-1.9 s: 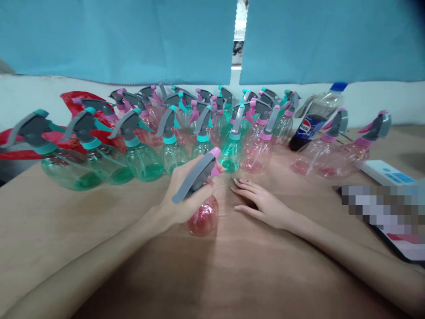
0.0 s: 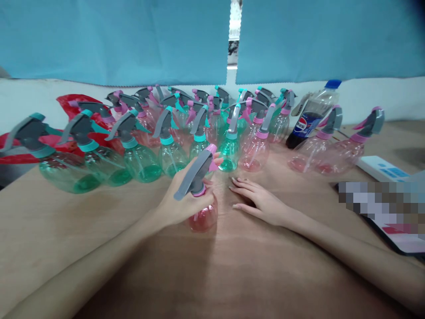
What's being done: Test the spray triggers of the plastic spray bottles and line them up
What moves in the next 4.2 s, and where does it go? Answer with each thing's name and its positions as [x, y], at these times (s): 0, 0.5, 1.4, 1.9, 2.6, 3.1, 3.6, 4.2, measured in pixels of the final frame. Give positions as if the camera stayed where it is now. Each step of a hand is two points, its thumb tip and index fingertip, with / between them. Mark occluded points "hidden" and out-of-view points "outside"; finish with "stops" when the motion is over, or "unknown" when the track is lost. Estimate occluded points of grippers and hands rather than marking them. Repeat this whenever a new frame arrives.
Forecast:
left hand: [211, 191]/[223, 156] [215, 188]/[222, 181] [214, 187]/[220, 185] [212, 188]/[217, 176] [213, 190]/[225, 162] [211, 191]/[223, 160] [211, 192]/[223, 153] [212, 191]/[224, 165]

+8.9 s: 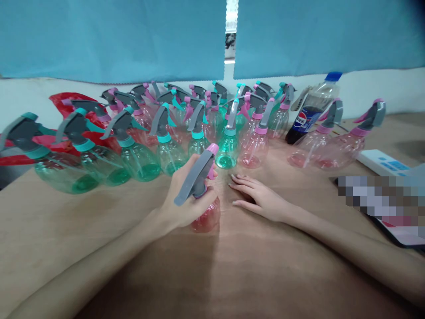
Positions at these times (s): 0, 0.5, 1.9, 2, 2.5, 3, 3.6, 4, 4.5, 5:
pink spray bottle with grey trigger: [203, 195] [204, 195] [312, 163] [305, 153] [288, 137] [282, 133] stops
pink spray bottle with grey trigger: [315, 138] [315, 138] [315, 138] [315, 138] [315, 138] [315, 138] [315, 138] [310, 134] [318, 144] [298, 173]
left hand: [212, 187]/[215, 173] [211, 187]/[217, 158] [324, 170]/[308, 131] [293, 171]/[284, 144] [264, 183]/[261, 176] [276, 170]/[273, 165] [285, 173]/[286, 171] [312, 178]/[314, 177] [313, 172]/[313, 171] [325, 167]/[311, 141]
right hand: [235, 205]/[229, 187] [235, 205]/[229, 187] [298, 182]/[296, 164] [295, 168]/[298, 147] [278, 150]/[289, 134] [275, 146]/[286, 129] [331, 150]/[327, 141] [309, 134]/[315, 125] [316, 148]/[329, 143] [293, 185]/[305, 180]

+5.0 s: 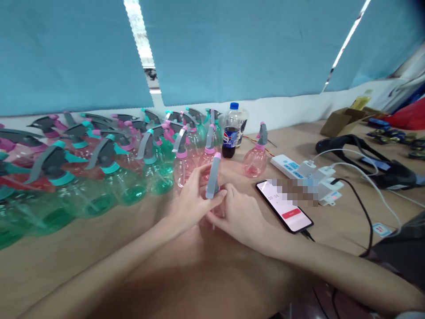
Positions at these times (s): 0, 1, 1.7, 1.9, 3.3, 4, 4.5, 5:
pink spray bottle with grey trigger: [214, 197] [111, 240] [86, 254] [91, 251] [98, 245] [100, 244] [104, 243] [106, 242]
left hand: [224, 191]/[215, 168] [116, 227]/[126, 207] [114, 227]/[118, 225] [117, 227]/[118, 224] [121, 224]/[134, 201] [124, 225]/[132, 206] [127, 225]/[136, 192] [126, 228]/[136, 199]
right hand: [208, 210]/[220, 201] [152, 261]/[154, 223] [164, 250]/[165, 219] [165, 248]/[164, 219] [167, 239]/[165, 219] stops

